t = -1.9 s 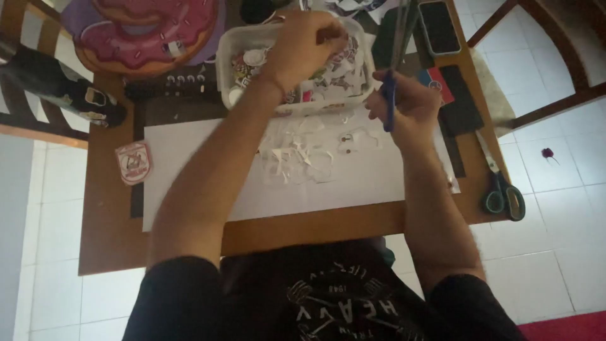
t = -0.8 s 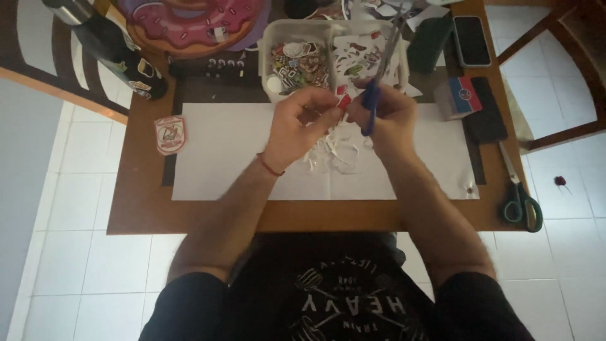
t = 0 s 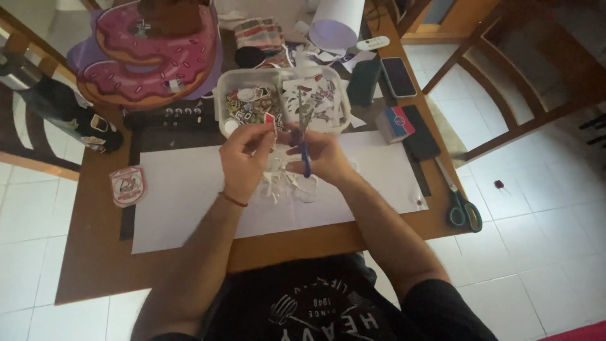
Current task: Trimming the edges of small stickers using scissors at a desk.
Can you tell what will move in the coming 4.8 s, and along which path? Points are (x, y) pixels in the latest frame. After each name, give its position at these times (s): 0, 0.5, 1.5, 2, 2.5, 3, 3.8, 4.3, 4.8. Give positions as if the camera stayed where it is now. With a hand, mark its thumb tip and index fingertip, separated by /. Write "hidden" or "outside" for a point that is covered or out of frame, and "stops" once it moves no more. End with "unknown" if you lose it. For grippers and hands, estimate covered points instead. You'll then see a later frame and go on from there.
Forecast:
blue-handled scissors: (303, 135) (309, 131) (306, 135) (278, 157) stops
red and yellow sticker: (270, 122) (267, 115) (274, 114) (257, 121) (262, 128) stops
left hand: (273, 134)/(271, 125) (276, 137)/(272, 114) (307, 172)/(277, 112) (259, 130)/(234, 111) (266, 139)/(248, 124) (267, 143)/(251, 129) stops
right hand: (282, 169)/(285, 130) (285, 177)/(283, 131) (292, 171)/(294, 152) (278, 191)/(265, 153) (280, 191)/(264, 158) (283, 191)/(267, 159) (282, 191)/(267, 164) stops

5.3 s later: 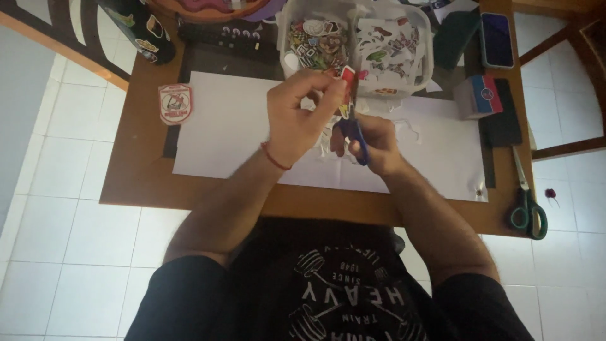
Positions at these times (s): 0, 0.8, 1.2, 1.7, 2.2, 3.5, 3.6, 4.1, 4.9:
red and yellow sticker: (347, 91) (346, 89) (346, 89) (347, 89) (345, 80) stops
right hand: (348, 145)/(334, 136) (342, 143)/(330, 114) (341, 142)/(333, 113) (340, 142)/(332, 111) (337, 138)/(331, 111) (344, 141)/(333, 106) stops

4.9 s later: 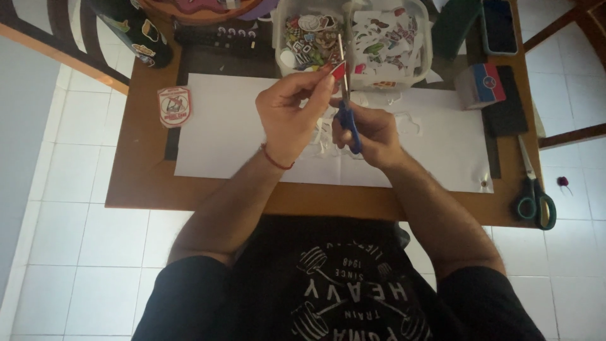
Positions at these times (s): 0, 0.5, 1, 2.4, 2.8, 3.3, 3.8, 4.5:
blue-handled scissors: (346, 97) (345, 98) (349, 97) (363, 95) (345, 101) (344, 101) stops
red and yellow sticker: (337, 73) (335, 73) (326, 81) (332, 48) (318, 63) (317, 62) stops
left hand: (333, 81)/(329, 74) (331, 80)/(328, 73) (337, 87)/(333, 73) (342, 67)/(341, 82) (329, 79)/(327, 80) (331, 82)/(330, 86) (331, 80)/(329, 87) (326, 84)/(323, 90)
right hand: (340, 135)/(328, 102) (336, 134)/(328, 105) (342, 136)/(331, 110) (357, 139)/(348, 98) (345, 137)/(332, 112) (338, 136)/(328, 107) (341, 137)/(328, 104) (349, 138)/(332, 111)

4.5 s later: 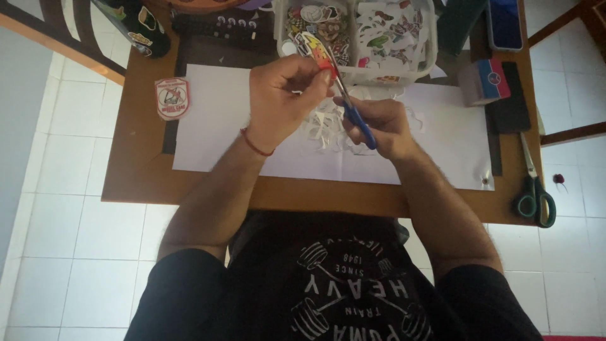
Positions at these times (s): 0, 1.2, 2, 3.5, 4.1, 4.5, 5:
red and yellow sticker: (317, 52) (322, 53) (332, 72) (334, 73) (334, 72) (333, 77) (348, 80)
left hand: (331, 75)/(328, 81) (327, 75)/(328, 72) (334, 80)/(332, 86) (335, 83)/(337, 87) (335, 81)/(332, 75) (327, 74)/(329, 74) (343, 89)/(342, 93)
right hand: (352, 131)/(336, 103) (354, 134)/(340, 107) (353, 138)/(332, 109) (354, 138)/(344, 137) (352, 136)/(333, 105) (351, 135)/(334, 105) (354, 131)/(344, 130)

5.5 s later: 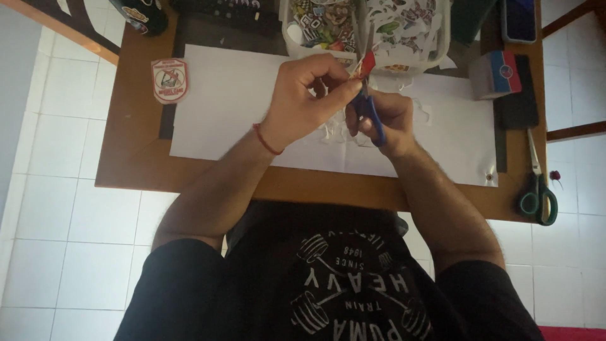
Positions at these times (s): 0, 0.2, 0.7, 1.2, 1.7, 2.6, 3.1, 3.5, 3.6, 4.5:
blue-handled scissors: (365, 88) (366, 88) (384, 85) (392, 75) (376, 78) (357, 87) (355, 87) (353, 87) stops
red and yellow sticker: (363, 67) (362, 68) (361, 74) (361, 96) (353, 68) (342, 62) (340, 62) (339, 62) (339, 62) (333, 64)
left hand: (359, 83)/(349, 93) (359, 83)/(348, 95) (349, 81)/(348, 76) (358, 93)/(358, 94) (345, 66)/(348, 61) (335, 60)/(335, 64) (334, 61)/(334, 62) (334, 59)/(331, 62) stops
right hand: (361, 124)/(349, 121) (359, 125)/(350, 122) (384, 129)/(360, 91) (357, 110)/(365, 83) (360, 117)/(352, 92) (352, 125)/(351, 123) (352, 124)/(341, 112) (354, 126)/(339, 95) (354, 125)/(339, 95) (356, 128)/(341, 102)

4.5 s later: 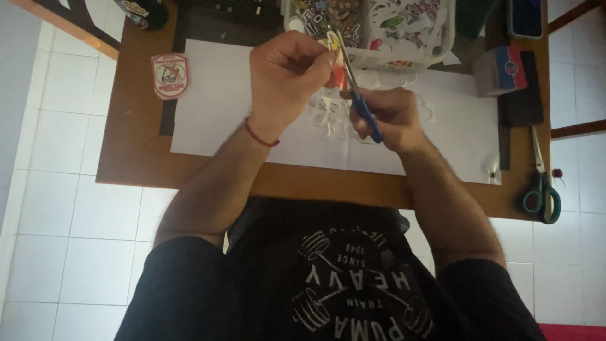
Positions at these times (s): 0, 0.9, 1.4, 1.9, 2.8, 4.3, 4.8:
red and yellow sticker: (336, 60) (343, 68) (346, 69) (352, 66) (344, 70) stops
left hand: (335, 55)/(331, 61) (343, 64)/(339, 66) (344, 67)/(341, 69) (349, 64)/(346, 65) (342, 64)/(339, 70) (341, 57)/(341, 65) (342, 57)/(342, 65)
right hand: (358, 125)/(344, 98) (354, 121)/(337, 96) (355, 122)/(342, 120) (351, 119)/(340, 117) (351, 120)/(338, 95) (355, 124)/(352, 127) (354, 123)/(349, 124)

